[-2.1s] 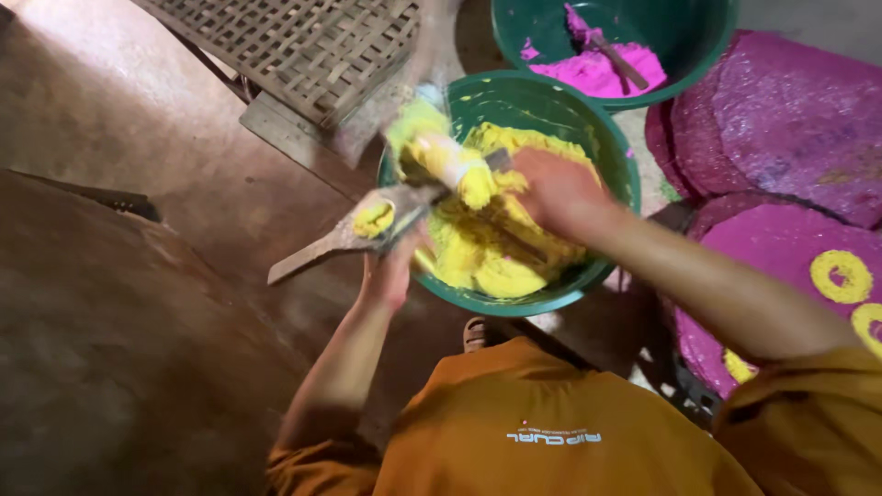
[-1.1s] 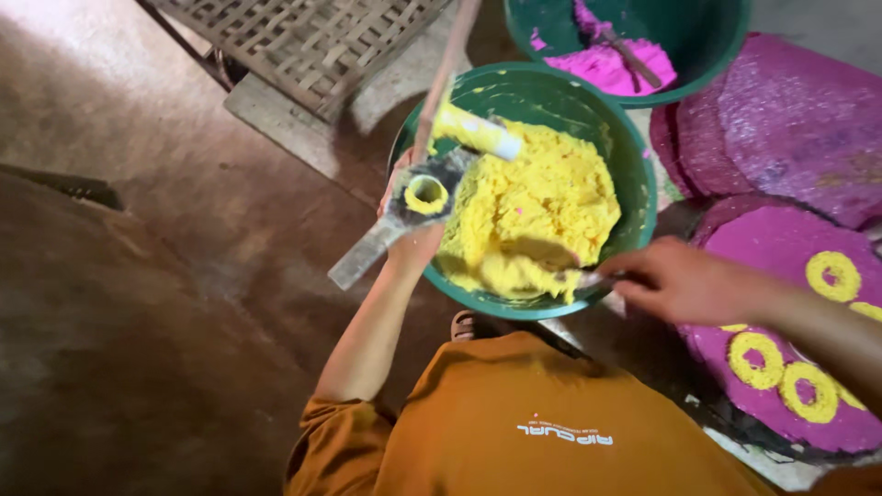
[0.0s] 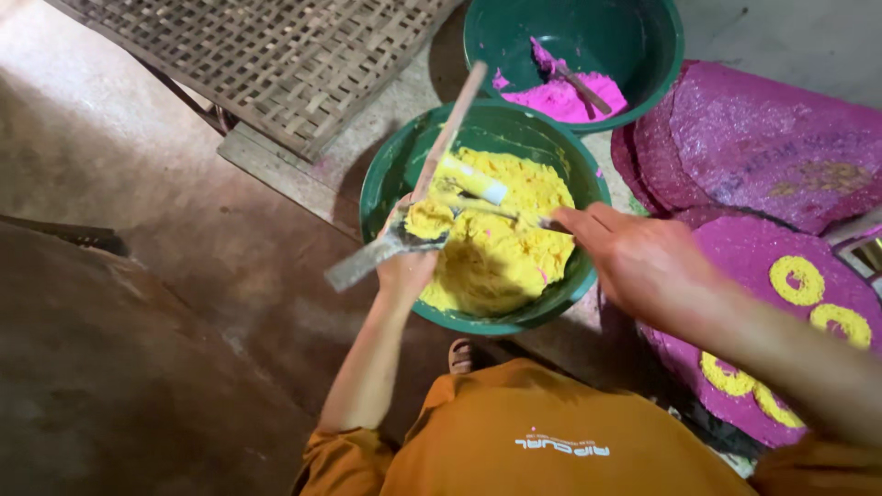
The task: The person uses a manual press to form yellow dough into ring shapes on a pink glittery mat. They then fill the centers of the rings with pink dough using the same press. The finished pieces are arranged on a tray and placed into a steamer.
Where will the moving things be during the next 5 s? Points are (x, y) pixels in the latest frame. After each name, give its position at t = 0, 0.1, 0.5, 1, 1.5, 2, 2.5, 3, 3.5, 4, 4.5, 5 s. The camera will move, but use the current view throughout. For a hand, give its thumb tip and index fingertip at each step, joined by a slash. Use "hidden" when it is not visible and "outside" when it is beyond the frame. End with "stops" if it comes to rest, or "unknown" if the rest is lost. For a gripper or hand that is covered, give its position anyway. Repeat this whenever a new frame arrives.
wooden dough press with brass nozzle (yellow dough): (429, 214) (444, 208) (445, 203) (477, 220) (452, 231) (404, 210) (365, 165) (661, 309) (864, 455) outside outside outside
wooden spatula with yellow dough: (507, 215) (485, 197) (513, 214) (525, 230) (507, 234) (498, 220) (463, 255) (471, 252) (480, 249) stops
thin white ring mold: hidden (784, 354) (784, 354) (784, 354) (784, 354) (784, 354) (784, 354) (784, 354) (784, 354) (784, 354) (784, 354) (805, 374)
round woven tray with pink glittery mat and yellow rings: (765, 324) (765, 324) (765, 324) (765, 324) (765, 324) (765, 324) (765, 324) (765, 324) (765, 324) (755, 340) (752, 351) (752, 351)
left hand: (449, 225)/(436, 195) (457, 216)/(430, 183) (467, 222)/(449, 183) (483, 230)/(476, 186) (465, 246)/(451, 201) (430, 216)/(408, 167) (401, 196)/(387, 170) (602, 309)/(622, 289) (852, 472)/(881, 429) (724, 253)/(708, 220) (781, 339)/(813, 327) (872, 391)/outside
right hand: (587, 249)/(555, 223) (559, 248)/(519, 200) (544, 245)/(533, 212) (542, 242)/(529, 236) (565, 241)/(547, 225) (572, 244)/(540, 212) (517, 287)/(495, 252) (837, 305)/(881, 197) outside outside outside outside

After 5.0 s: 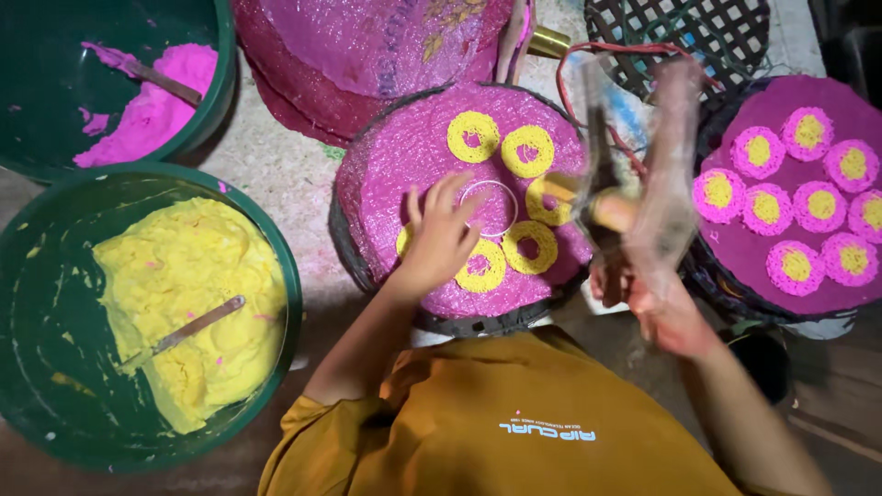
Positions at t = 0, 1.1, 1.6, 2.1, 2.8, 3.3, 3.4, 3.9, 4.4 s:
wooden dough press with brass nozzle (yellow dough): (623, 211) (478, 169) (487, 156) (519, 169) (653, 209) (673, 226) (676, 229) (674, 227) (576, 200)
thin white ring mold: (488, 208) hidden (461, 190) (461, 190) (478, 202) (481, 207) (481, 207) (432, 179) (425, 186)
left hand: (487, 224)/(489, 194) (358, 110)/(378, 103) (379, 87)/(398, 86) (415, 110)/(447, 98) (493, 238)/(456, 163) (494, 237)/(461, 167) (495, 237)/(462, 167) (448, 206)/(411, 145) (443, 194)/(425, 155)
right hand: (651, 294)/(602, 267) (528, 181)/(538, 237) (532, 171)/(552, 206) (578, 184)/(601, 229) (718, 268)/(638, 243) (731, 292)/(652, 266) (734, 294)/(655, 266) (731, 290)/(650, 260) (621, 242)/(578, 250)

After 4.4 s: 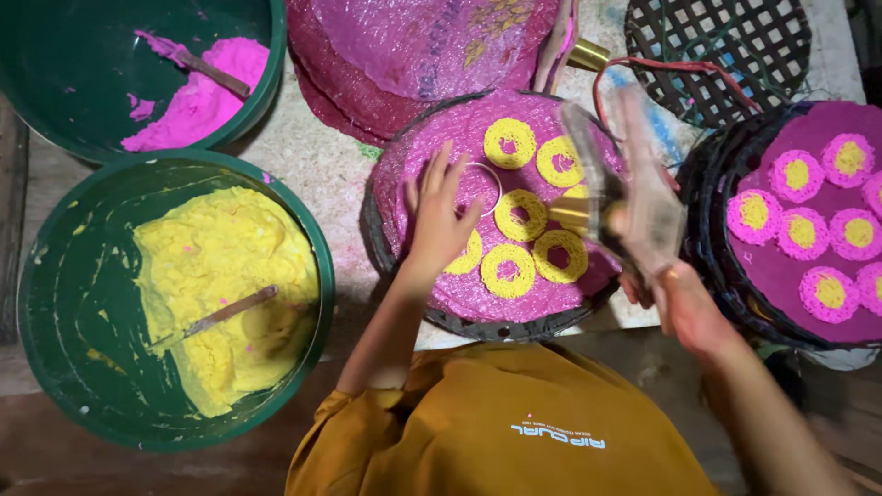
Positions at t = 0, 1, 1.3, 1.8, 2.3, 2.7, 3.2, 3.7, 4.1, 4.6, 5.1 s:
wooden dough press with brass nozzle (yellow dough): (623, 214) (487, 155) (459, 155) (581, 146) (710, 213) (730, 224) (528, 475) outside outside outside outside
wooden spatula with yellow dough: (215, 318) (215, 318) (215, 318) (215, 318) (215, 318) (215, 318) (215, 318) (215, 318) (205, 320) (193, 323) (177, 303)
thin white ring mold: (474, 189) (458, 194) (458, 194) (458, 194) (461, 157) (452, 131) (423, 118) stops
left hand: (488, 198)/(473, 158) (378, 115)/(391, 120) (348, 105)/(360, 113) (460, 172)/(443, 126) (470, 193)/(444, 108) (486, 171)/(440, 48) (518, 435)/(534, 412) outside outside outside outside
right hand: (670, 260)/(619, 264) (519, 166)/(540, 174) (488, 170)/(504, 168) (624, 169)/(628, 207) (770, 266)/(680, 268) (770, 292)/(691, 274) (601, 481)/(580, 410) outside outside (165, 352)/(165, 343) (137, 349)/(134, 337)

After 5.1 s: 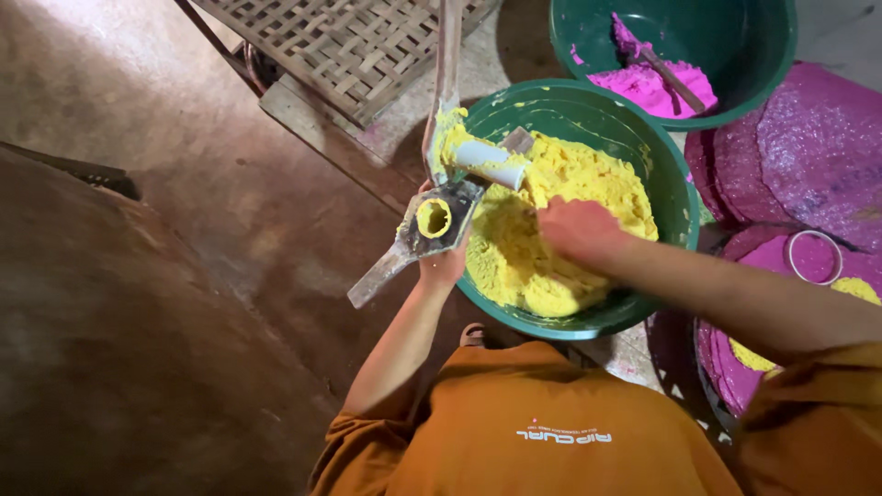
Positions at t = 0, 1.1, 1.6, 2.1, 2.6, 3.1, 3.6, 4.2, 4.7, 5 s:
wooden dough press with brass nozzle (yellow dough): (441, 204) (500, 213) (530, 244) (527, 234) (493, 169) (459, 154) (458, 176) (691, 321) (879, 459) outside
wooden spatula with yellow dough: (531, 214) (578, 240) (575, 246) (557, 241) (530, 242) (564, 209) (572, 216) (560, 244) (551, 266) (551, 266)
left hand: (467, 212)/(455, 190) (518, 213)/(502, 168) (549, 266)/(547, 220) (540, 240)/(537, 192) (503, 192)/(495, 154) (469, 190)/(469, 147) (448, 222)/(456, 178) (630, 354)/(656, 300) outside (857, 441)/outside
right hand: (552, 225)/(551, 215) (667, 267)/(636, 249) (649, 284)/(627, 261) (626, 279)/(611, 265) (591, 279)/(581, 238) (612, 245)/(604, 216) (620, 241)/(612, 206) outside (859, 491)/outside outside

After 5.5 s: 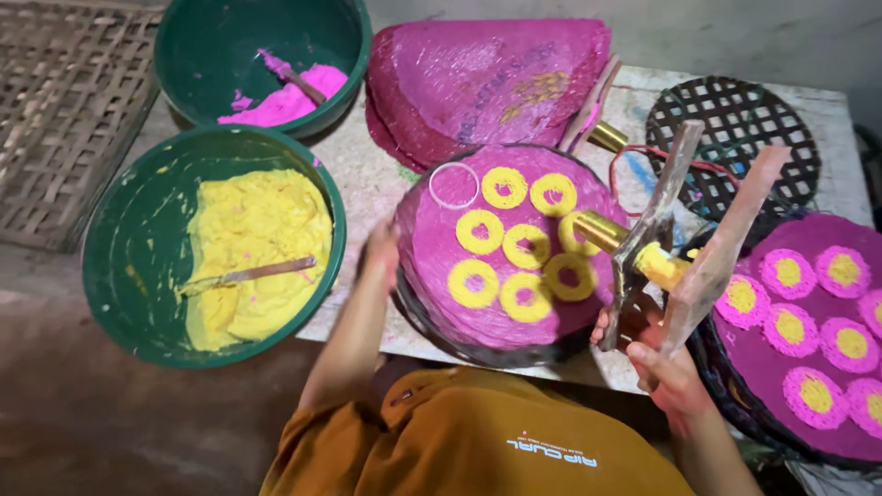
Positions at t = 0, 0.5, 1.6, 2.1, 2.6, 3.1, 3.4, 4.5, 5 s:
wooden dough press with brass nozzle (yellow dough): (664, 269) (606, 240) (474, 251) (445, 245) (442, 231) (532, 238) (593, 242) (603, 241) (464, 260)
thin white ring mold: (453, 185) (453, 185) (453, 185) (453, 185) (453, 185) (453, 185) (446, 275) (426, 272) (426, 272)
left hand: (400, 227)/(403, 213) (459, 335)/(399, 290) (363, 182)/(397, 165) (352, 198)/(363, 196) (339, 175)/(352, 180) (432, 234)/(431, 189) (453, 290)/(420, 225) (410, 289)/(394, 255) (345, 196)/(394, 180)
right hand: (633, 353)/(617, 300) (597, 323)/(578, 281) (533, 256)/(520, 302) (484, 251)/(512, 306) (468, 248)/(484, 270) (577, 253)/(578, 289) (658, 273)/(599, 282) (662, 277)/(594, 288) (512, 265)/(517, 316)

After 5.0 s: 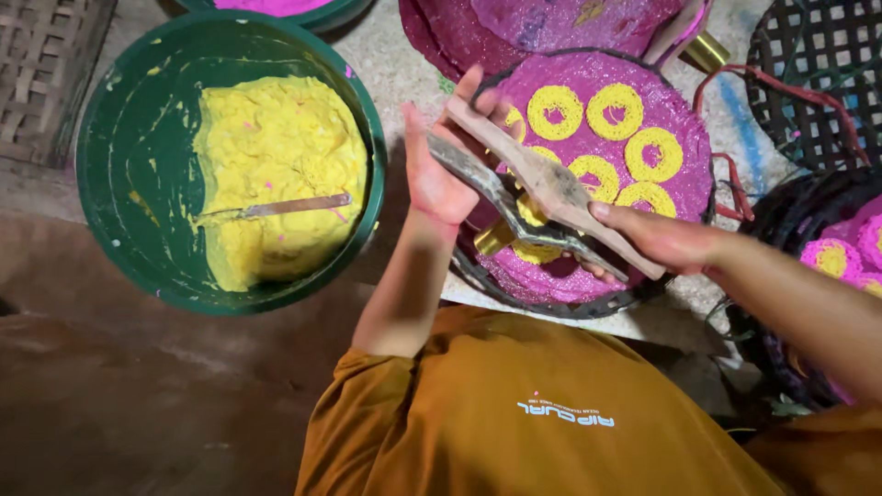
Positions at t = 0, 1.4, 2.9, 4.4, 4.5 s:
wooden dough press with brass nozzle (yellow dough): (544, 204) (514, 180) (797, 35) hidden hidden
wooden dough press with brass nozzle (pink dough): (688, 39) (688, 39) (688, 39) (240, 358) (211, 383)
thin white ring mold: (508, 223) (508, 223) (420, 254) hidden hidden
left hand: (406, 118)/(470, 97) (399, 128)/(421, 145) (439, 257)/(390, 223) (198, 388)/(231, 335) (179, 386)/(212, 337)
right hand: (596, 208)/(591, 266) (559, 185)/(577, 206) (742, 16)/(798, 6) (226, 413)/(215, 328) (157, 418)/(190, 359)

